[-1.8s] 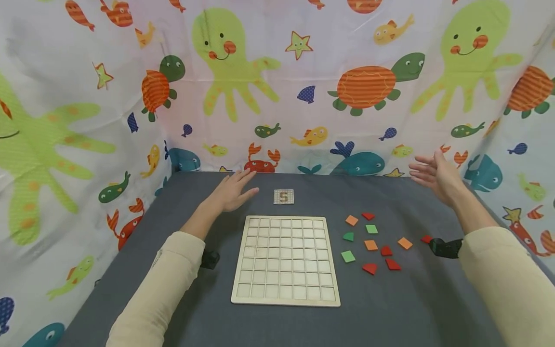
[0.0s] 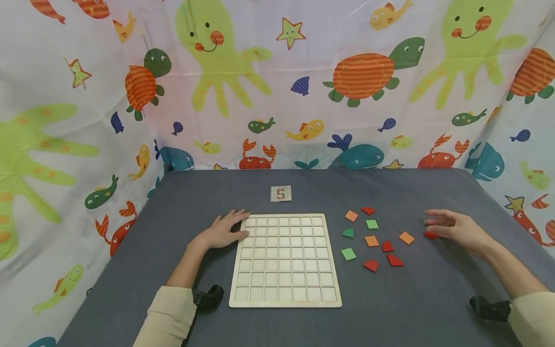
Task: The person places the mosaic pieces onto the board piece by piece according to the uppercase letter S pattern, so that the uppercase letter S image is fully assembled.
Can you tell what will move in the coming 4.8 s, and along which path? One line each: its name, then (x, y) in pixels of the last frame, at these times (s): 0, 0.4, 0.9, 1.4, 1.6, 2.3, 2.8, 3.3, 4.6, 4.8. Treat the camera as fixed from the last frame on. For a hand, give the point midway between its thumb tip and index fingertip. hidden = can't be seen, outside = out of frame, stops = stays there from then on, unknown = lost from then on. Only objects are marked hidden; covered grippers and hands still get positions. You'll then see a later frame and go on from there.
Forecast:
red quarter-circle tile: (431, 235) (431, 235) (433, 234) (434, 234) (432, 229) (399, 219) (372, 217) (344, 219) (304, 227) (301, 227)
right hand: (425, 220) (427, 222) (427, 229) (428, 230) (426, 227) (395, 213) (371, 211) (342, 213) (303, 224) (301, 224)

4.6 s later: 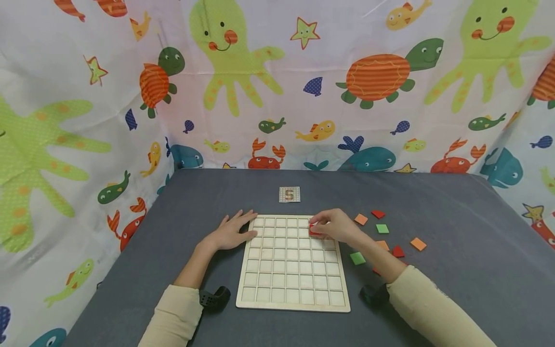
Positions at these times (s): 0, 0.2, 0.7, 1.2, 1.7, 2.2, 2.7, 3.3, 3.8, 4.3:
right hand: (312, 226) (310, 226) (305, 227) (305, 229) (302, 226) (312, 218) (319, 216) (330, 205) (339, 201) (344, 198)

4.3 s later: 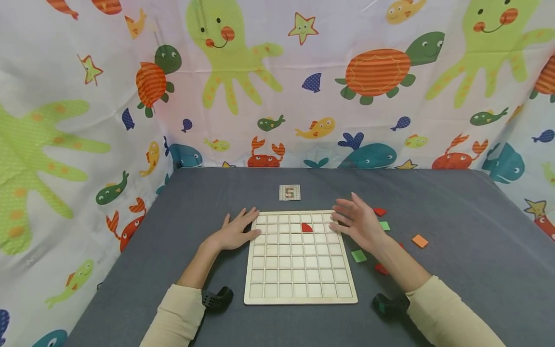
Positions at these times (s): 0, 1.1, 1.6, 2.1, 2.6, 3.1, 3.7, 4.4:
orange square tile: (420, 241) (420, 241) (420, 241) (420, 241) (420, 241) (418, 239) (419, 239) (416, 228)
right hand: (344, 196) (404, 191) (418, 197) (422, 210) (419, 224) (416, 230) (414, 234) (413, 228)

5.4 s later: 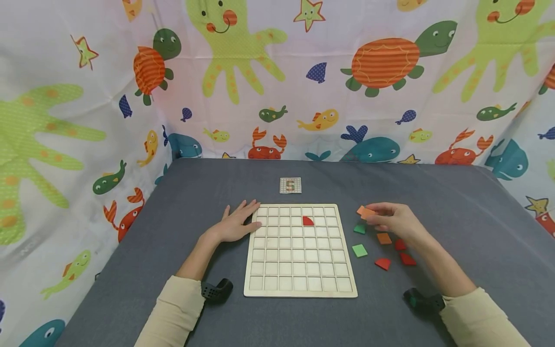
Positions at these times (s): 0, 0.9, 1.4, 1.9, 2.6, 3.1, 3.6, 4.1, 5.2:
orange square tile: (368, 214) (333, 216) (316, 218) (306, 218) (298, 220) stops
right hand: (366, 212) (334, 214) (318, 215) (307, 216) (300, 217) (299, 217) (299, 216) (302, 211) (348, 198)

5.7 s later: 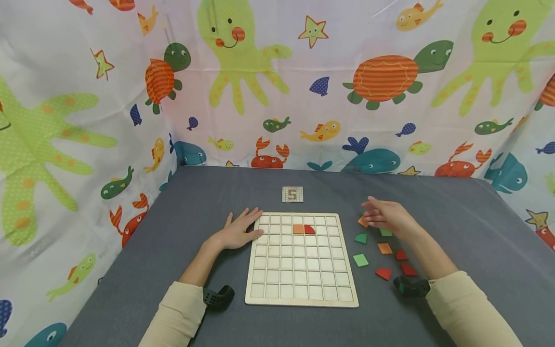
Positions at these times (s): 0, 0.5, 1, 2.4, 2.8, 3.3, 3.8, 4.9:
red quarter-circle tile: (381, 216) (381, 216) (381, 216) (381, 216) (383, 215) (381, 213) (368, 212) (332, 220)
right hand: (366, 202) (383, 200) (388, 199) (378, 213) (379, 214) (377, 212) (368, 210) (331, 215)

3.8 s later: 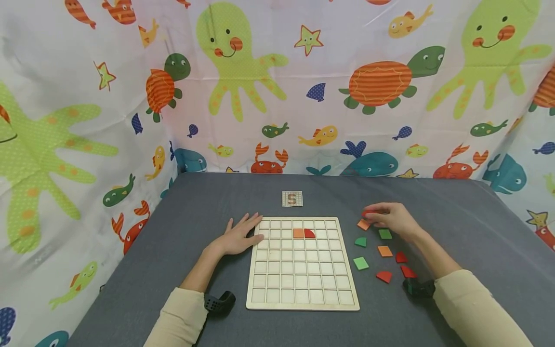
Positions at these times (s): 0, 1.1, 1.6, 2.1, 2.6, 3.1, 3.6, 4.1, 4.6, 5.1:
red quarter-circle tile: (367, 215) (331, 223) (312, 225) (298, 229) (288, 231) stops
right hand: (367, 213) (330, 219) (313, 222) (299, 226) (288, 228) stops

